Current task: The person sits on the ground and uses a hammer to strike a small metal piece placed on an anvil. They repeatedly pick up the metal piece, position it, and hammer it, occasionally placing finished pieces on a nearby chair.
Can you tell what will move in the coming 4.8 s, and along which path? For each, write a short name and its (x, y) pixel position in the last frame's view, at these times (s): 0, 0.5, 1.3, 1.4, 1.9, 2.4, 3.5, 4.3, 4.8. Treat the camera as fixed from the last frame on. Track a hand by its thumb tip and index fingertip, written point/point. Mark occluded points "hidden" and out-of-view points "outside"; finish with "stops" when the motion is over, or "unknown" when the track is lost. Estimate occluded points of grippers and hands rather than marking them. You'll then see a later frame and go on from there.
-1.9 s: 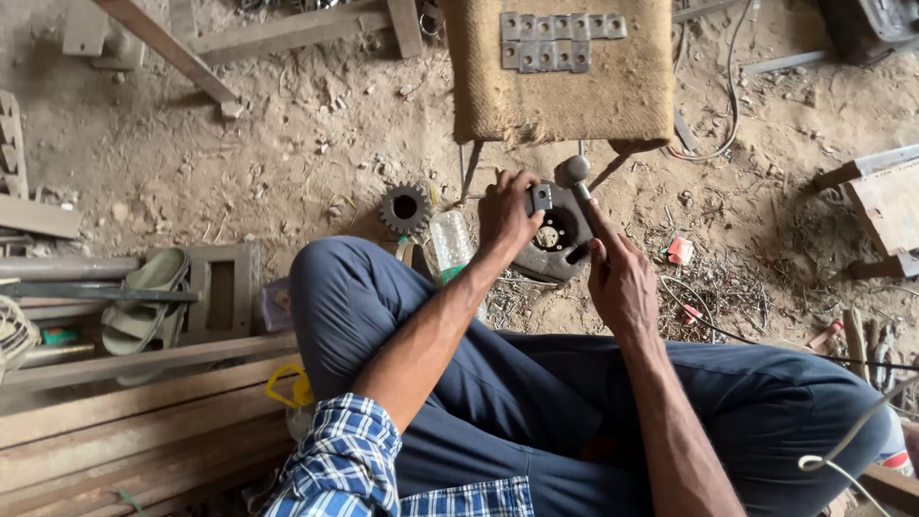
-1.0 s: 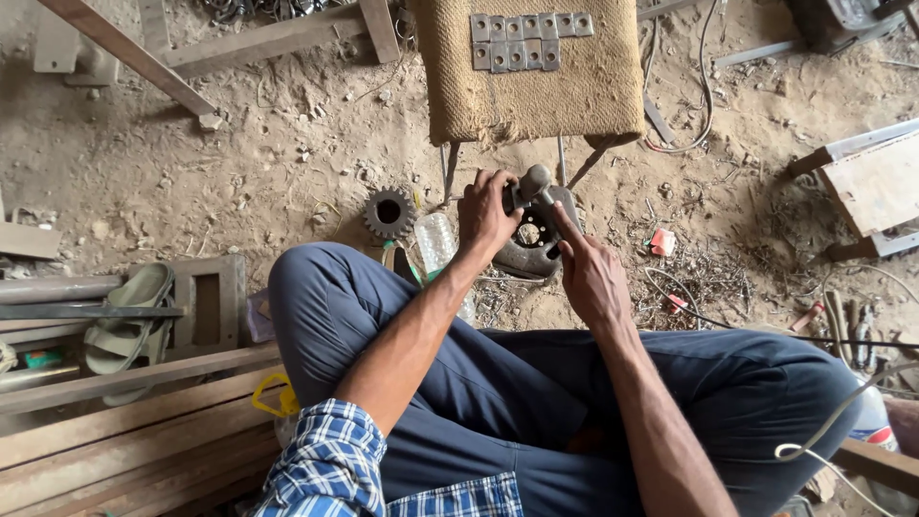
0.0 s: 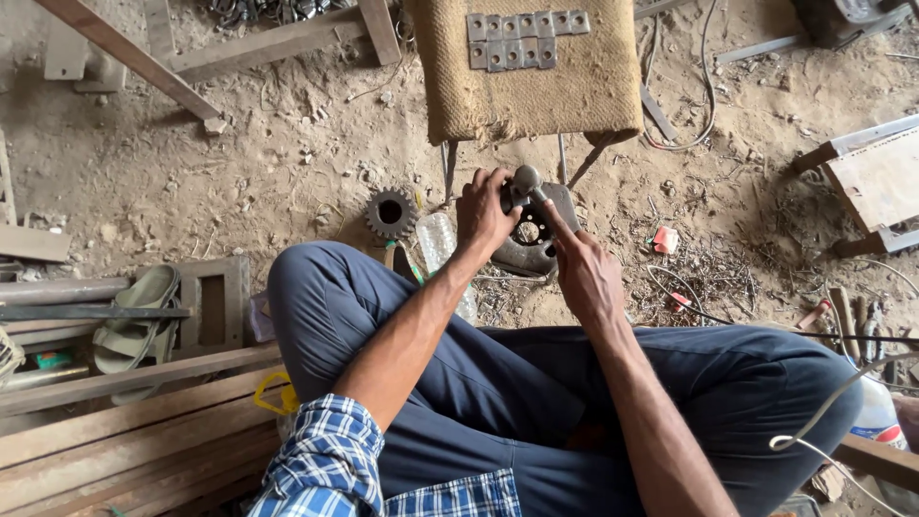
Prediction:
ball-peen hammer: (541, 203) (544, 200) (560, 196) (558, 196) (557, 196) (556, 195) (544, 199) stops
left hand: (522, 205)/(513, 166) (524, 205)/(514, 167) (525, 189)/(508, 169) (511, 175)/(503, 166) (513, 185)/(504, 158) (527, 198)/(512, 165) (521, 201)/(507, 175) stops
right hand: (555, 240)/(553, 198) (560, 240)/(557, 201) (569, 237)/(572, 199) (568, 237)/(572, 198) (566, 237)/(568, 199) (565, 236)/(568, 197) (559, 238)/(555, 200) stops

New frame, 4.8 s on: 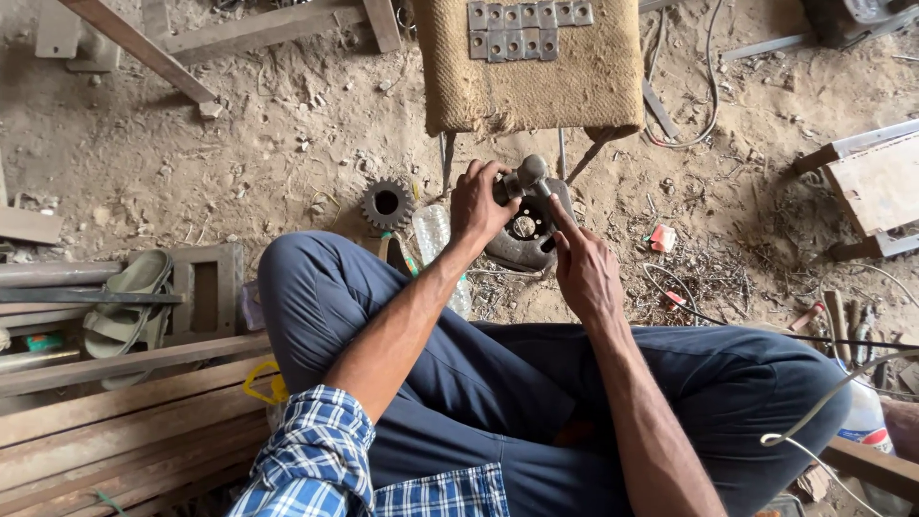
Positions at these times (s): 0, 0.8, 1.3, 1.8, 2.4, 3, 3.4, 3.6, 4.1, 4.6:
ball-peen hammer: (544, 192) (551, 185) (552, 182) (563, 177) (555, 187) (551, 236) (596, 252) stops
small metal hinge plate: (507, 187) (510, 184) (487, 187) (490, 184) (481, 178) (482, 165) (534, 214) (533, 209) (542, 210) (553, 211)
left hand: (519, 198)/(506, 169) (518, 188)/(512, 168) (504, 187)/(474, 169) (505, 186)/(485, 179) (496, 168)/(486, 163) (477, 179)/(478, 162) (527, 221)/(529, 209) (524, 214)/(527, 202) (533, 211)/(536, 205) (541, 222)/(543, 213)
right hand: (557, 234)/(554, 193) (563, 228)/(564, 188) (562, 227)/(564, 187) (570, 222)/(576, 184) (565, 226)/(571, 185) (547, 243)/(554, 215) (548, 218)/(553, 214) (548, 217)/(550, 215) (557, 224)/(560, 210) (563, 219)/(571, 215)

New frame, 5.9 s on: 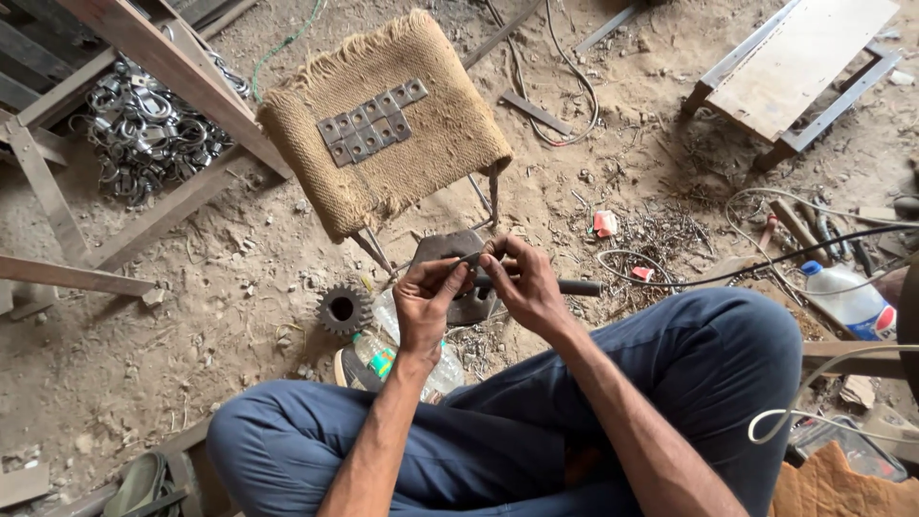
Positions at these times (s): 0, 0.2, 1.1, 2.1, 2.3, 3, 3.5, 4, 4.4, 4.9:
ball-peen hammer: (523, 284) (523, 284) (523, 284) (523, 284) (523, 284) (523, 284) (485, 284) (454, 243) stops
small metal hinge plate: (472, 261) (475, 260) (468, 263) (463, 254) (469, 255) (461, 250) (438, 249) (439, 242) stops
left hand: (463, 274)/(459, 263) (465, 275)/(462, 266) (463, 276)/(459, 271) (460, 264)/(459, 257) (461, 264)/(460, 254) (453, 256)/(455, 241) (449, 255)/(440, 242) (446, 234)/(424, 225) (449, 245)/(421, 232) (447, 239)/(418, 230)
right hand: (483, 258)/(487, 265) (483, 260)/(494, 257) (484, 261)/(489, 266) (531, 227)/(527, 216) (497, 251)/(496, 242) (498, 260)/(490, 259) (501, 289)/(500, 269) (507, 262)/(488, 230) (512, 259)/(493, 231) (517, 255)/(498, 226)

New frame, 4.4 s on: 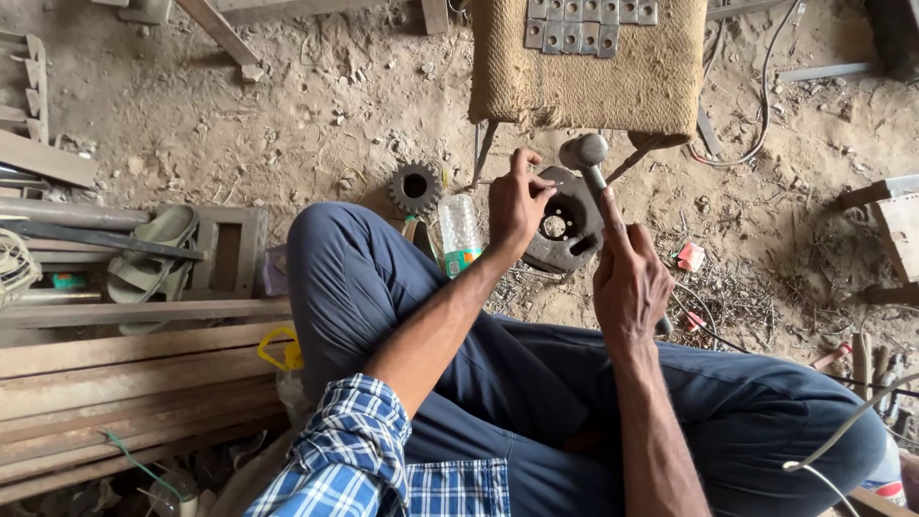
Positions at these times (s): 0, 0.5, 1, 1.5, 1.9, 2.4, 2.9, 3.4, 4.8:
ball-peen hammer: (599, 182) (613, 181) (602, 186) (611, 186) (586, 191) (581, 190) (574, 191) (586, 186) (594, 190)
right hand: (615, 236)/(617, 200) (627, 236)/(632, 199) (618, 236)/(622, 202) (627, 235)/(628, 199) (607, 239)/(604, 202) (602, 242)/(600, 201) (596, 240)/(594, 200) (603, 235)/(606, 196) (616, 237)/(616, 204)

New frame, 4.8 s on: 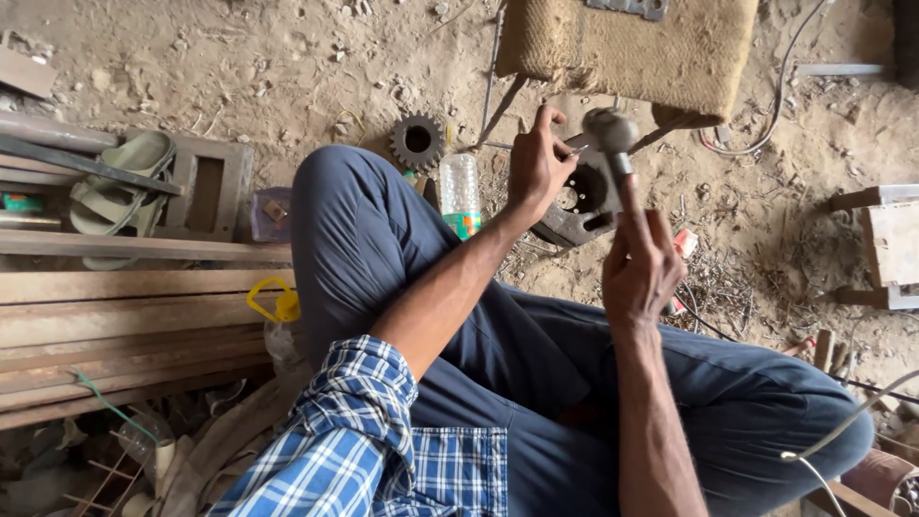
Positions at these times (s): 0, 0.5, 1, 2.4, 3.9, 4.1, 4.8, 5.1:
ball-peen hammer: (620, 165) (628, 165) (631, 164) (613, 163) (601, 158) (603, 163) (617, 166) (646, 151)
right hand: (630, 216)/(636, 182) (632, 216)/(644, 183) (634, 212)/(652, 177) (617, 211)/(631, 176) (610, 213)/(617, 175) (612, 215)/(622, 177) (619, 214)/(630, 183) (638, 205)/(655, 170)

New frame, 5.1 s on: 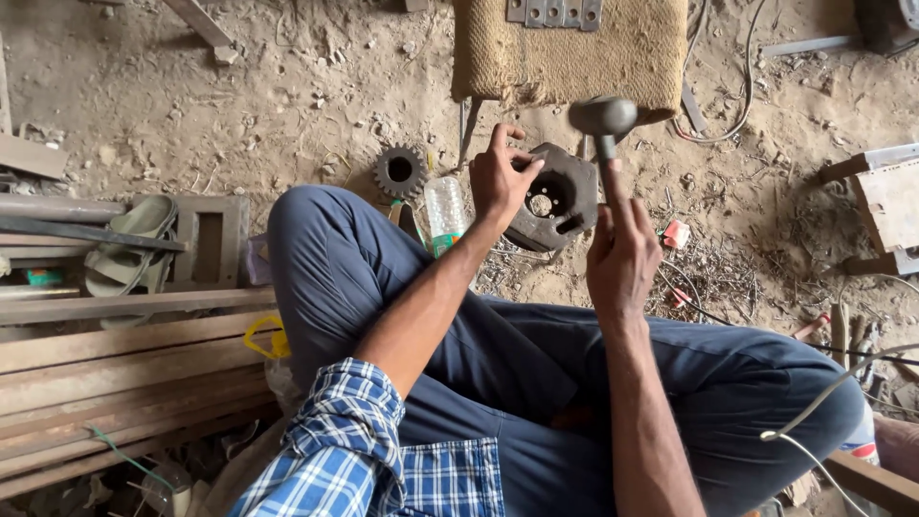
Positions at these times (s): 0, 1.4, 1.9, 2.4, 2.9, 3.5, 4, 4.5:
ball-peen hammer: (607, 151) (590, 170) (586, 167) (585, 167) (581, 167) (575, 167) stops
left hand: (541, 157)/(518, 133) (546, 150)/(533, 134) (543, 164)/(532, 127) (546, 163)/(529, 126) (581, 216)/(531, 226) (571, 220)/(522, 229) (576, 220)/(529, 219) (574, 221)/(523, 227)
right hand: (609, 204)/(618, 168) (599, 218)/(607, 181) (592, 215)/(601, 177) (588, 214)/(599, 175) (583, 214)/(593, 178) (577, 213)/(592, 172) stops

